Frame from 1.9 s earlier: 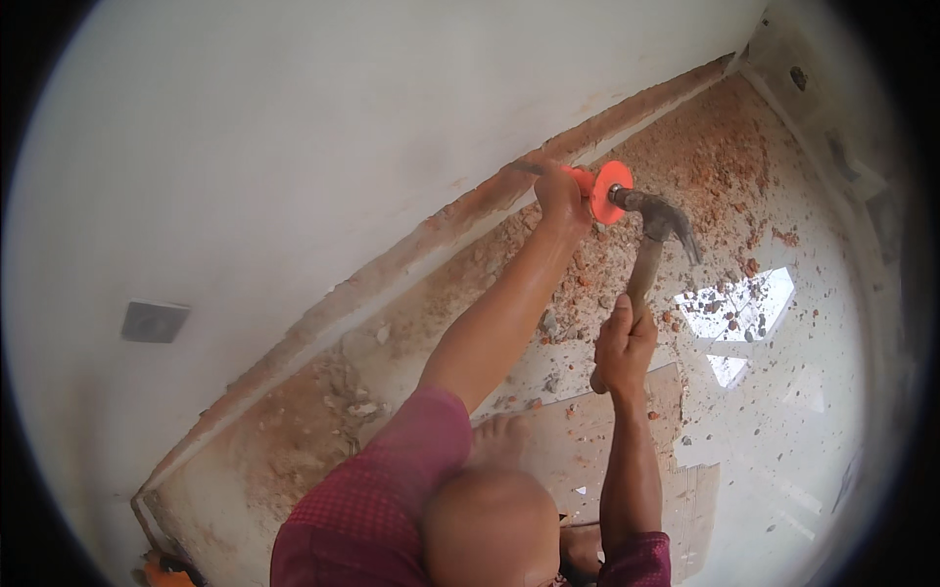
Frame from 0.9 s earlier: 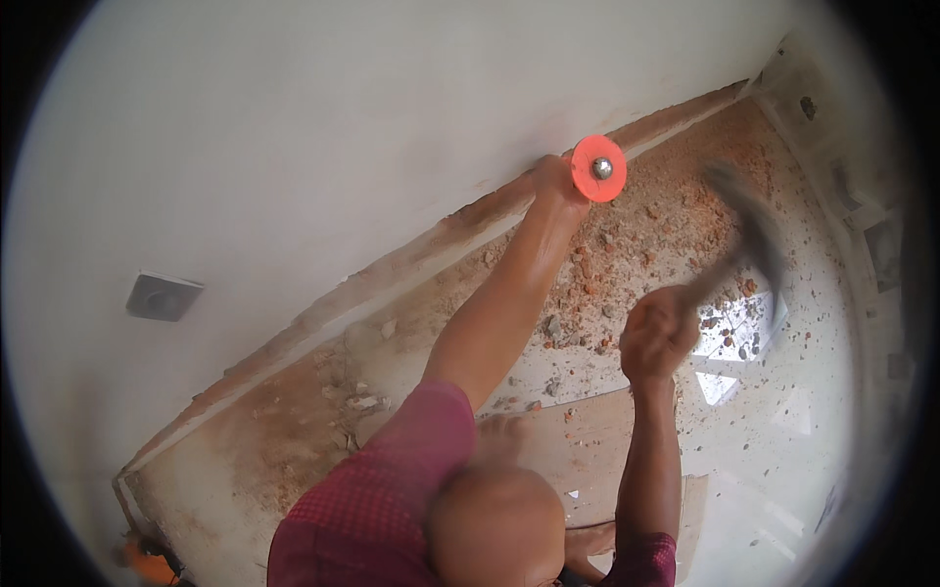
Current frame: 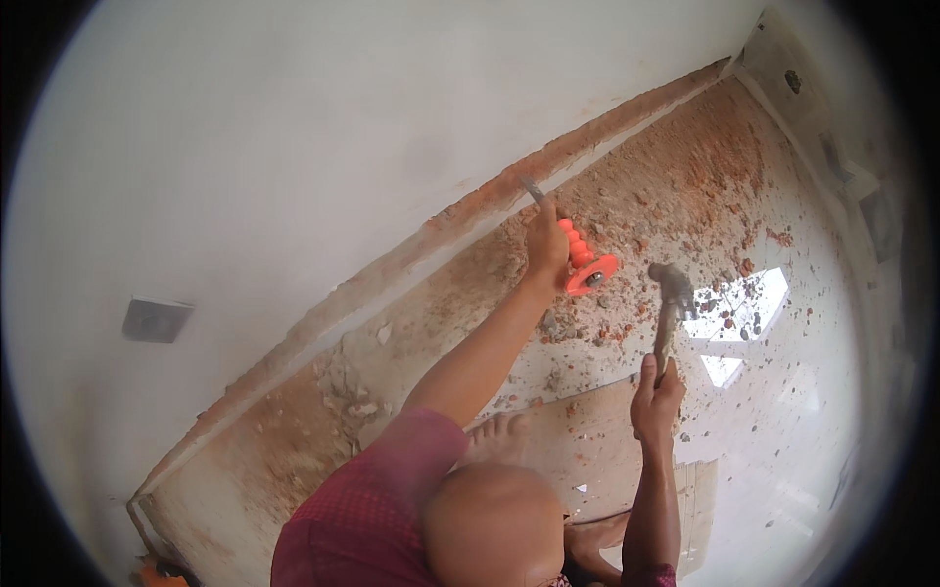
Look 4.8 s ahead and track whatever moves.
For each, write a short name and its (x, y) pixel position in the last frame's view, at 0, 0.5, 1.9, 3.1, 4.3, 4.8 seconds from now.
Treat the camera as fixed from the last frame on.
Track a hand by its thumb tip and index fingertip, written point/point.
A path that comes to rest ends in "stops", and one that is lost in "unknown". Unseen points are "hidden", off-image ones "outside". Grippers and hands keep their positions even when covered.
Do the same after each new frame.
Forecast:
chisel with orange hand guard: (571, 242) (554, 335) (569, 193) (708, 140) (665, 160) (686, 128)
claw hammer with wooden handle: (665, 326) (597, 384) stops
left hand: (543, 196)/(559, 226) (540, 298)/(552, 313) (526, 335)/(501, 300) (534, 341)/(510, 303) (530, 343)/(506, 303) (526, 344)/(503, 304)
right hand: (648, 358)/(649, 374) (617, 353)/(629, 334) (577, 194)/(575, 191) (675, 139)/(685, 145) (649, 153)/(667, 165) (673, 131)/(681, 133)

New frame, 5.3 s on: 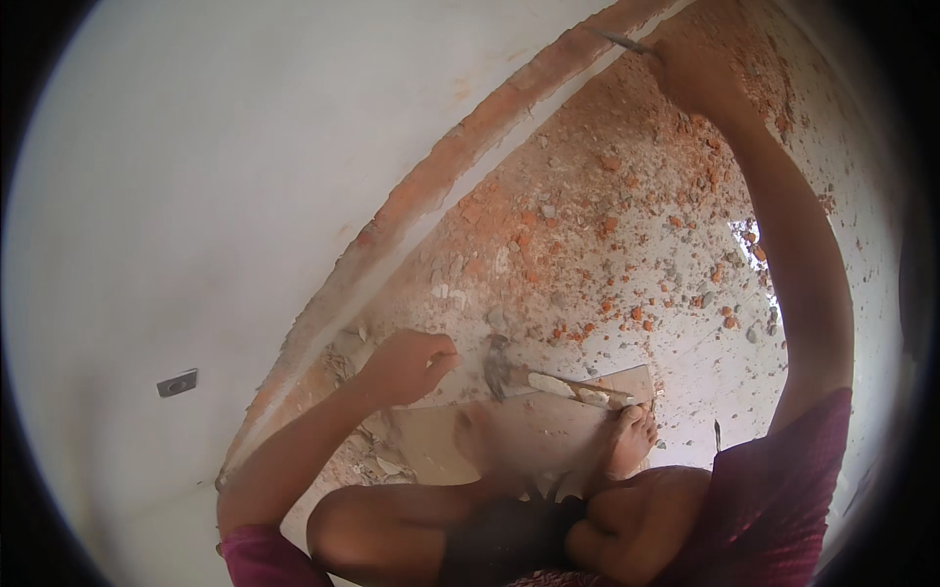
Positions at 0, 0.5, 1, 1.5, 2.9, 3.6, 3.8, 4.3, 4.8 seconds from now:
chisel with orange hand guard: (661, 59) (590, 235) (571, 179) (555, 146) (554, 110) (548, 98) (574, 119) (556, 115) (548, 102)
claw hammer with wooden handle: (549, 384) (549, 384) (566, 385) (566, 366) (657, 184) (655, 148) (735, 229) (780, 321) (797, 279)
left hand: (465, 357)/(452, 356) (577, 203)/(603, 218) (540, 141)/(556, 150) (519, 112)/(539, 123) (516, 91)/(526, 90) (512, 98)/(522, 88) (529, 102)/(551, 99) (507, 101)/(525, 101) (506, 92)/(521, 91)
right hand: (650, 65)/(663, 64) (610, 270)/(612, 236) (593, 395)/(600, 367) (612, 379)/(613, 360) (645, 221)/(652, 216) (660, 196)/(664, 206) (715, 258)/(704, 281) (756, 346)/(727, 309) (720, 271)/(697, 247)

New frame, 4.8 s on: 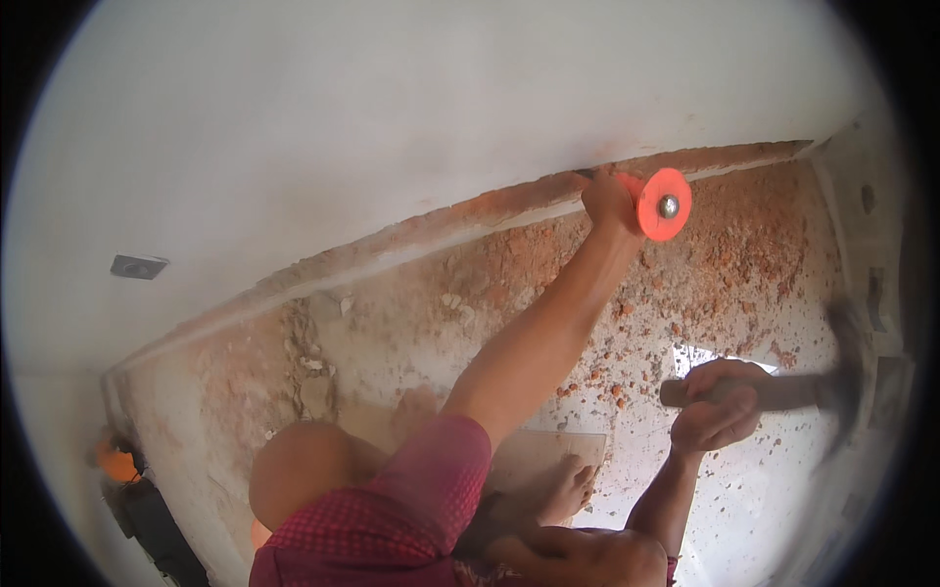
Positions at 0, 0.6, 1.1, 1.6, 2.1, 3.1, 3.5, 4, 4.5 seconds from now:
chisel with orange hand guard: (633, 191) (640, 206) (633, 176) (656, 239) (653, 203) (674, 193) (671, 176) (678, 184) (663, 185)
claw hammer with wooden handle: (786, 392) (779, 411) (754, 277) (763, 347) (800, 424) (828, 469) (839, 395) (835, 386) (733, 276)
left hand: (604, 163)/(618, 170) (601, 171)/(626, 183) (618, 164)/(615, 159) (625, 201)/(641, 211) (626, 173)/(639, 184) (633, 161)/(656, 176) (653, 164)/(657, 162) (656, 167)/(661, 162) (646, 164)/(655, 168)
right hand: (732, 375)/(714, 354) (747, 425)/(741, 389) (727, 312)/(713, 320) (739, 367)/(718, 376) (776, 443)/(762, 407) (811, 491)/(813, 423) (827, 380)/(793, 364) (803, 349)/(779, 332) (721, 311)/(716, 339)

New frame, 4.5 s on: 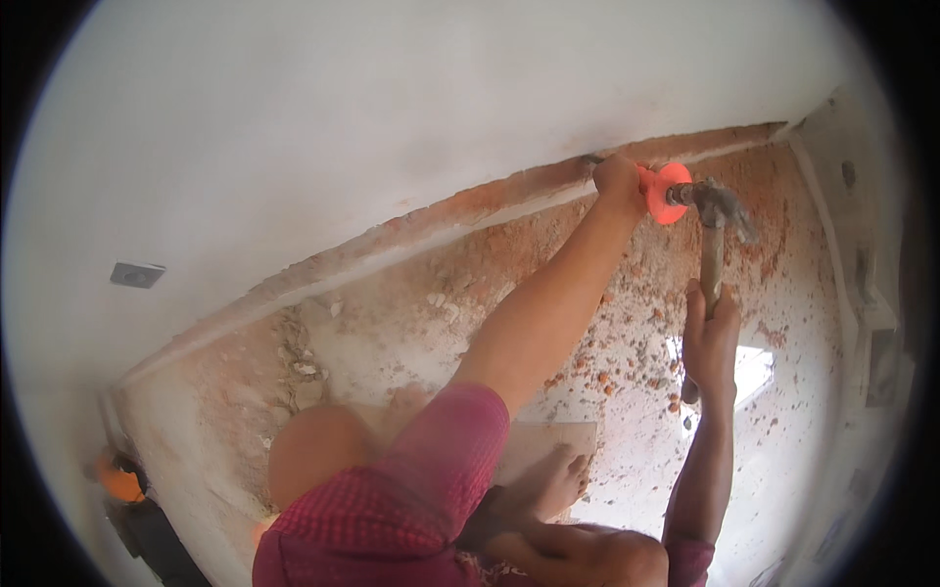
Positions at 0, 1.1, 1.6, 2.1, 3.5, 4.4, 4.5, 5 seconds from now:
chisel with orange hand guard: (642, 181) (648, 188) (660, 186) (641, 169) (639, 204) (648, 177) (657, 179) (632, 291)
claw hammer with wooden handle: (712, 261) (799, 485) (802, 411) (728, 235) (724, 363) (825, 367) (814, 380) (672, 380)
left hand: (625, 162)/(633, 165) (630, 169)/(638, 172) (642, 162)/(648, 160) (635, 149)/(641, 146) (625, 181)/(632, 185) (631, 157)/(640, 152) (636, 158)/(644, 155) (625, 247)/(636, 262)
right hand: (702, 295)/(700, 323) (778, 517)/(796, 443) (789, 365)/(757, 338) (720, 267)/(705, 297) (710, 386)/(691, 388) (790, 356)/(753, 345) (763, 330)/(733, 328) (655, 399)/(651, 406)

